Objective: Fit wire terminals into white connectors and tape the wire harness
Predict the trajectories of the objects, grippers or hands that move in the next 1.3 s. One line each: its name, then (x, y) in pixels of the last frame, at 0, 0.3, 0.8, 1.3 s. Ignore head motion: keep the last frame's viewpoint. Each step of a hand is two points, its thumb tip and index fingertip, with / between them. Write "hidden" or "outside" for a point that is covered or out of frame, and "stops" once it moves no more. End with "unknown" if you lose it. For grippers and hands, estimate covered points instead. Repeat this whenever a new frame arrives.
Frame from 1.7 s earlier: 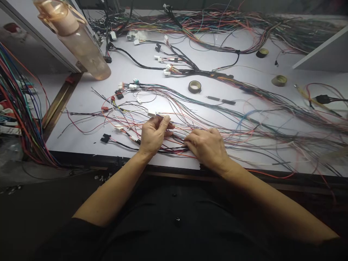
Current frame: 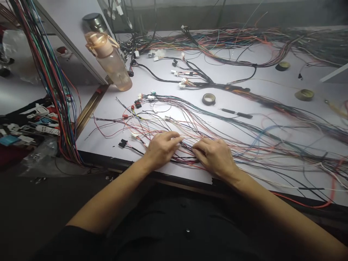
left hand: (198, 148)/(203, 142) (197, 158)/(201, 152) (195, 157)/(199, 149) (188, 154)/(194, 147)
right hand: (215, 152)/(215, 154) (210, 145)/(208, 145) (200, 145)/(203, 146) (202, 150)/(206, 151)

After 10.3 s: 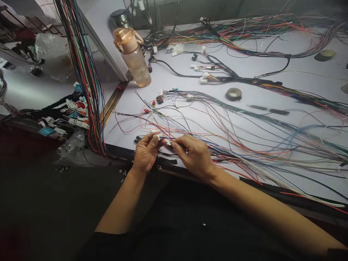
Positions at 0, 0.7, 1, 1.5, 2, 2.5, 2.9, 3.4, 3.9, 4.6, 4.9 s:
left hand: (178, 141)/(178, 137) (178, 141)/(179, 137) (179, 142)/(180, 138) (179, 143)/(180, 138) (180, 144)/(180, 139) (179, 143)/(180, 139) (182, 146)/(180, 140) stops
right hand: (193, 147)/(193, 150) (191, 144)/(191, 149) (190, 144)/(191, 149) (191, 142)/(191, 149) (189, 146)/(190, 147) (189, 149)/(188, 148) (190, 144)/(191, 148) (190, 143)/(190, 148) (187, 141)/(189, 145) (188, 144)/(188, 145) (187, 144)/(187, 148)

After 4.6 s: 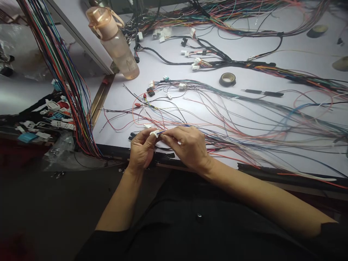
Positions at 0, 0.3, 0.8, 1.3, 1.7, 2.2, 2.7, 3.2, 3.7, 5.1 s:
small white connector with wires: (156, 133) (156, 135) (150, 129) (149, 125) (149, 122) (150, 120) (153, 120) (152, 121) (153, 122) (155, 121)
thin blue wire with metal terminal: (162, 134) (161, 135) (159, 129) (158, 126) (160, 127) (160, 124) (161, 125) (161, 126) (162, 127) hidden
black-taped wire harness with connectors: (232, 63) (232, 63) (232, 63) (232, 63) (232, 63) (232, 63) (232, 63) (225, 60) (225, 59) hidden
left hand: (175, 140)/(174, 134) (176, 140)/(175, 135) (169, 135)/(170, 131) (172, 128)/(172, 124) (172, 124)/(172, 122) (170, 122)/(169, 121) stops
right hand: (183, 139)/(183, 139) (182, 139)/(182, 143) (193, 144)/(190, 140) (186, 138)/(189, 130) (195, 136)/(200, 140) (215, 123)/(209, 124) (231, 69)/(226, 64) (225, 75)/(220, 73) (225, 80)/(221, 85) (224, 43)/(216, 36)

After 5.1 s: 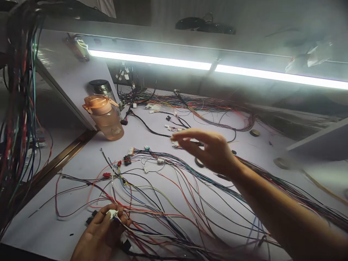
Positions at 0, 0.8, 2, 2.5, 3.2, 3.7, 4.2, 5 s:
small white connector with wires: (113, 214) hidden hidden (115, 213) (103, 224) outside outside (78, 259)
black-taped wire harness with connectors: hidden (207, 144) (213, 141) (213, 143) (202, 151) stops
right hand: (201, 143)/(196, 135) (196, 133)/(195, 135) (206, 146)/(202, 149) (205, 146)/(203, 148) (198, 156)/(195, 150) outside/(175, 253) outside unknown

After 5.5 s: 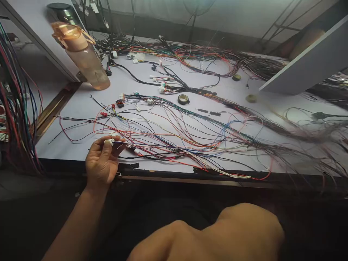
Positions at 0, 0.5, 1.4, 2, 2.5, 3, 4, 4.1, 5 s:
small white connector with wires: (110, 142) (111, 141) (112, 141) (103, 150) (107, 151) (112, 145) (126, 135) (128, 133) (126, 131)
left hand: (131, 146)/(130, 143) (131, 145)/(130, 142) (131, 145)/(130, 142) (123, 152)/(127, 148) (125, 154)/(128, 149) (128, 147)/(129, 144) (140, 136)/(138, 136) (140, 135)/(138, 135) (142, 132)/(141, 134)

